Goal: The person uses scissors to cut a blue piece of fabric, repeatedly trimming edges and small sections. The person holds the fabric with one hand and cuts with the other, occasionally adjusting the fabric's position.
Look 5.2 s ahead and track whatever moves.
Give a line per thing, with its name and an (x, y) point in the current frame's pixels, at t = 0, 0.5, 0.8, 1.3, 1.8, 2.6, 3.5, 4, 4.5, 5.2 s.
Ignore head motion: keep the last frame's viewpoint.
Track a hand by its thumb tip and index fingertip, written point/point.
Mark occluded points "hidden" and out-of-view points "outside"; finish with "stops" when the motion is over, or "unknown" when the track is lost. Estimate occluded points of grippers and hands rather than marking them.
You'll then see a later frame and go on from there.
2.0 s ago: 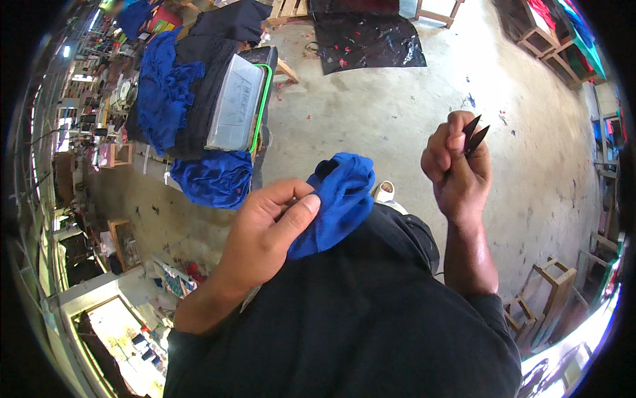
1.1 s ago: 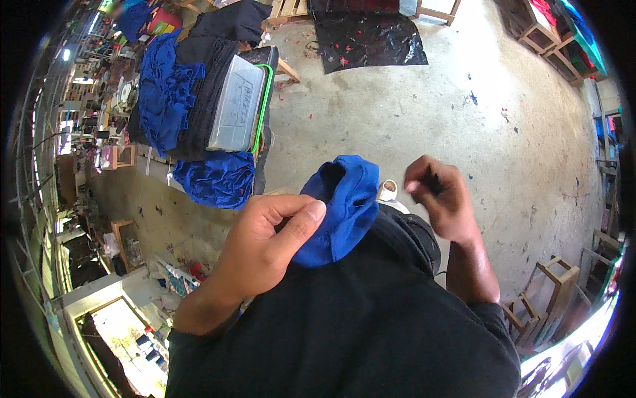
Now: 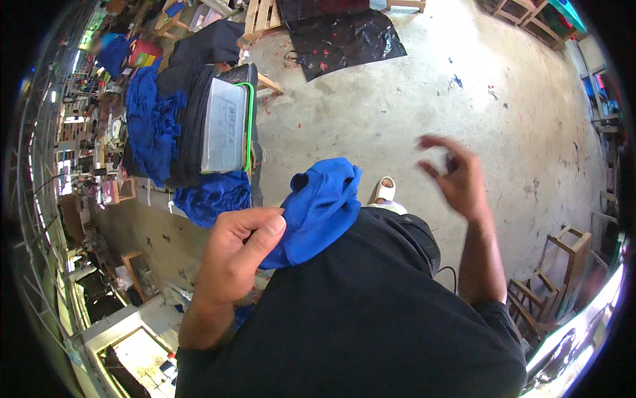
small black thread snips: (450, 163) (466, 143) (415, 186) (348, 237) (346, 237) (371, 243) (378, 209) (350, 245) stops
left hand: (278, 223)/(295, 224) (295, 238)/(298, 230) (306, 242)/(294, 234) (314, 245)/(304, 232) (310, 244)/(304, 230) (317, 257)/(307, 242) (320, 247)/(309, 238) (324, 252)/(315, 244) (323, 250)/(311, 244) (322, 255)/(307, 247)
right hand: (426, 169)/(431, 140) (440, 143)/(445, 123) (414, 189)/(401, 183) (340, 254)/(338, 242) (341, 252)/(340, 243) (337, 250)/(332, 238) (364, 223)/(357, 223) (342, 259)/(347, 266) (342, 257)/(342, 265) (336, 263)/(345, 260)

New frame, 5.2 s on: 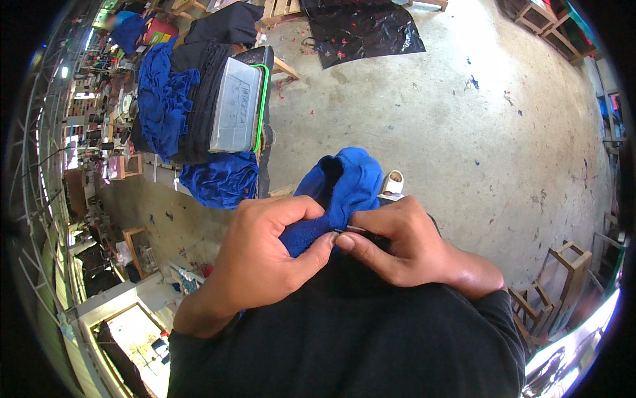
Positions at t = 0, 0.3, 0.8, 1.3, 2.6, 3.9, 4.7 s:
blue fabric garment: (338, 196) (338, 197) (340, 200) (335, 202) (337, 199) (357, 193) (358, 203)
small black thread snips: (360, 233) (366, 238) (397, 236) (387, 231) (372, 227) (439, 195) (431, 215)
left hand: (330, 237)/(315, 227) (333, 239)/(318, 229) (331, 235)/(318, 230) (330, 233)/(319, 227) (332, 229)/(319, 225) (353, 237)/(349, 229) (350, 252)/(357, 222)
right hand: (344, 246)/(353, 244) (348, 252)/(357, 248) (354, 242)/(365, 227) (358, 230)/(363, 215) (371, 198)/(367, 195) (417, 199)/(413, 197) (421, 217)/(410, 206)

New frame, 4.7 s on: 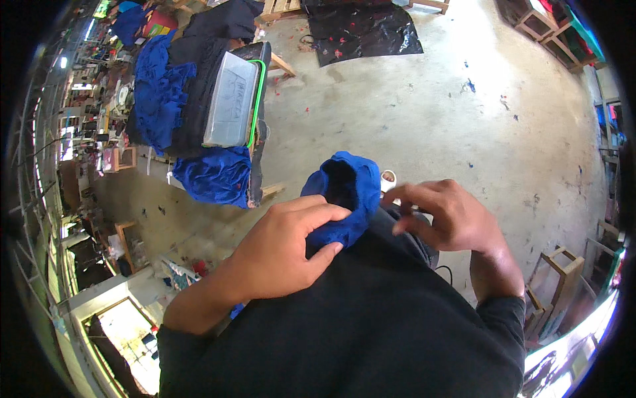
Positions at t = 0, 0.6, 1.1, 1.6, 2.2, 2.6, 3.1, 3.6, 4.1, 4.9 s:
blue fabric garment: (346, 197) (349, 197) (349, 193) (343, 188) (339, 191) (280, 206) (206, 219) (198, 217) (198, 214) (198, 210)
small black thread snips: (419, 212) (433, 205) (416, 183) (411, 216) (406, 204) (446, 151) (239, 218) (231, 201) (243, 199) (208, 232)
left hand: (337, 247)/(344, 216) (341, 264)/(352, 223) (343, 268)/(358, 220) (363, 253)/(351, 234) (337, 236)/(331, 235) (267, 254)/(273, 230) (205, 253)/(209, 226) (184, 248)/(189, 223) (182, 244)/(194, 218) (181, 242)/(190, 224)
right hand: (410, 214)/(398, 202) (422, 232)/(419, 237) (416, 187)/(414, 203) (401, 231)/(395, 239) (394, 212)/(393, 224) (437, 144)/(432, 146) (228, 224)/(221, 202) (208, 210)/(219, 203) (229, 210)/(234, 193) (201, 235)/(205, 241)

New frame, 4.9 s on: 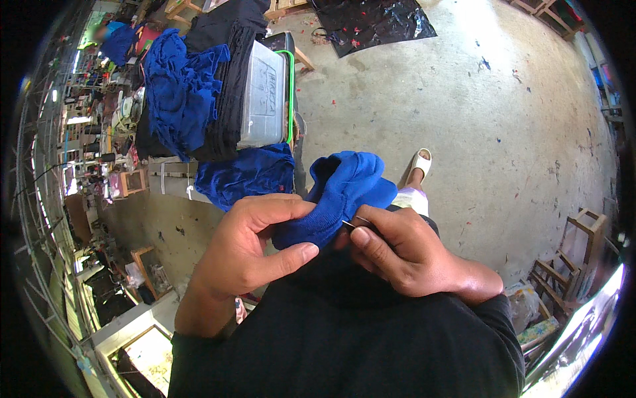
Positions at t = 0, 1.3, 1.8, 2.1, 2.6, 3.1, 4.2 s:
blue fabric garment: (341, 196) (328, 194) (324, 214) (327, 224) (311, 226) (328, 233) (311, 242)
small black thread snips: (362, 228) (369, 238) (473, 134) (404, 210) (408, 268) (379, 293) (339, 254)
left hand: (314, 254)/(324, 223) (308, 211)/(312, 221) (305, 216)/(310, 225) (306, 251)/(319, 234) (275, 260)/(265, 257) (318, 306)/(306, 269) (288, 272)/(290, 264)
right hand: (359, 233)/(347, 245) (335, 236)/(331, 217) (452, 144)/(448, 131) (379, 230)/(360, 183) (368, 252)/(371, 252) (351, 288)/(354, 285) (339, 253)/(333, 270)

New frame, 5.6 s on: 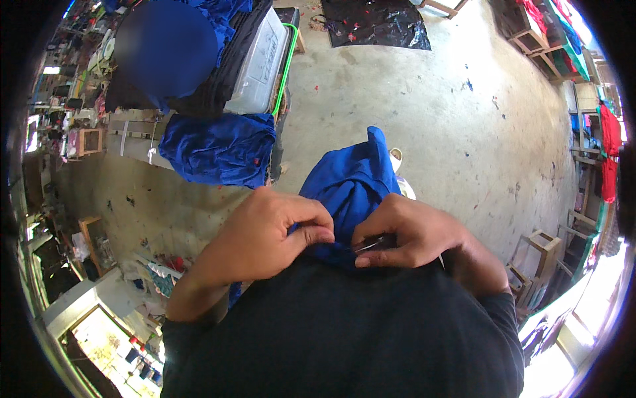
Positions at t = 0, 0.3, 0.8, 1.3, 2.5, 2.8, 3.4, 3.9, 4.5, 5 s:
blue fabric garment: (350, 194) (349, 195) (347, 202) (335, 208) (364, 154) (385, 128) (496, 88) (542, 113) (565, 118) (564, 125)
small black thread snips: (376, 244) (361, 226) (348, 234) (340, 229) (408, 176) (439, 121) (518, 99) (551, 96) (561, 81) (563, 88)
left hand: (330, 242)/(325, 233) (326, 199)/(316, 205) (353, 152)/(345, 159) (395, 113)/(386, 122) (354, 203)/(353, 185) (381, 132)/(365, 123) (499, 110)/(496, 78) (535, 103)/(535, 90) (578, 119)/(564, 111) (570, 139)/(567, 125)
right hand: (361, 259)/(368, 256) (365, 214)/(371, 252) (359, 235)/(351, 241) (345, 232)/(340, 230) (376, 212)/(379, 186) (402, 133)/(412, 110) (491, 89)/(515, 81) (540, 101)/(542, 90) (562, 95)/(551, 90) (562, 103)/(552, 96)

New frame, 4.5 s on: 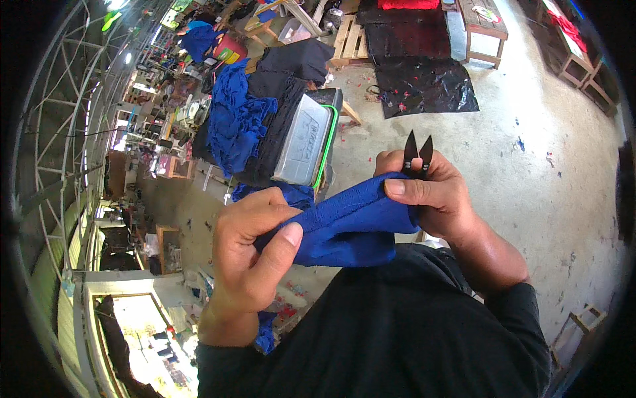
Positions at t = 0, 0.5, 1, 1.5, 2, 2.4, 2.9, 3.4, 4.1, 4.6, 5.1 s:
blue fabric garment: (346, 225) (341, 233) (344, 239) (318, 235) (310, 235) (306, 237) (309, 227) (308, 220) (301, 229) (317, 238) (304, 245)
small black thread snips: (416, 162) (414, 173) (401, 177) (378, 204) (361, 211) (375, 258) (331, 227) (320, 231) (314, 234) (358, 233) (371, 252)
left hand: (296, 232)/(305, 223) (321, 249)/(311, 236) (325, 255)/(319, 243) (299, 235)/(298, 215) (285, 233)/(287, 224) (288, 248)/(290, 247) (287, 212)/(293, 212) (289, 219)/(298, 213) (291, 232)/(297, 222) (301, 249)/(299, 237) (292, 268)/(291, 269)
right hand: (390, 189)/(376, 188) (382, 201)/(370, 196) (371, 204)/(361, 201) (339, 226)/(334, 207) (328, 231)/(317, 204) (338, 228)/(324, 225) (335, 225)/(318, 223) (328, 213)/(306, 245) (320, 218)/(314, 252) (328, 234)/(320, 226) (330, 240)/(332, 237)

